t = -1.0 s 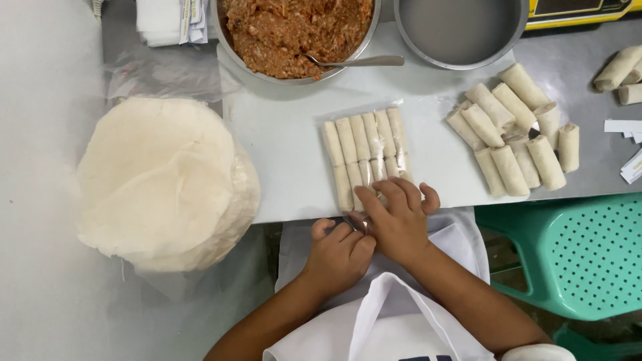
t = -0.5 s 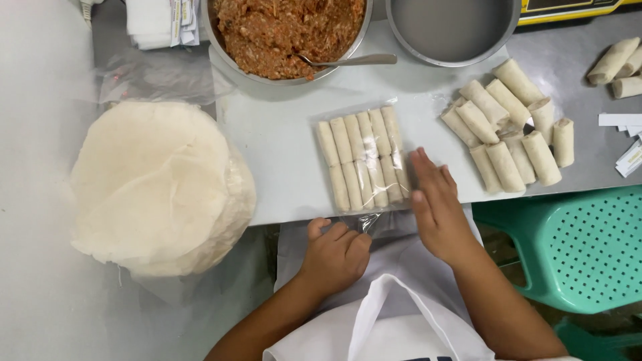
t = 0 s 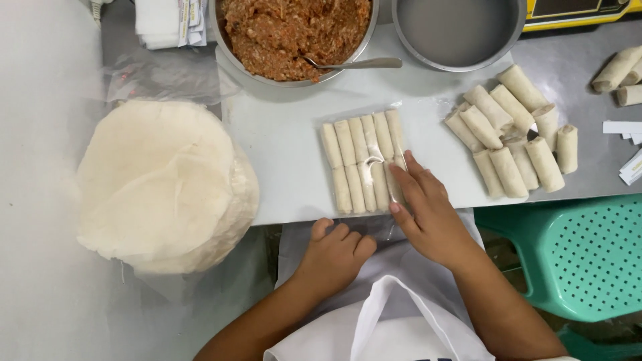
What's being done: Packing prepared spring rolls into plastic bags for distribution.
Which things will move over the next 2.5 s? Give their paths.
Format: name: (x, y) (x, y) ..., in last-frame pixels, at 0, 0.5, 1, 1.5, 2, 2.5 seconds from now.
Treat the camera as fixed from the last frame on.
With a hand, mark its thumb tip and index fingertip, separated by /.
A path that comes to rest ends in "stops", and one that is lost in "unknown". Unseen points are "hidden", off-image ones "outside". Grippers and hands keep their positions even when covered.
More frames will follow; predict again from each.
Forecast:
left hand: (362, 240)/(364, 247) (358, 233)/(360, 241) (363, 235)/(364, 244) (362, 239)/(362, 245) (356, 228)/(355, 232) (363, 234)/(361, 240)
right hand: (392, 204)/(392, 166) (392, 252)/(396, 195) (407, 223)/(394, 196) (422, 220)/(409, 202) (422, 220)/(417, 179) (381, 132)/(376, 110)

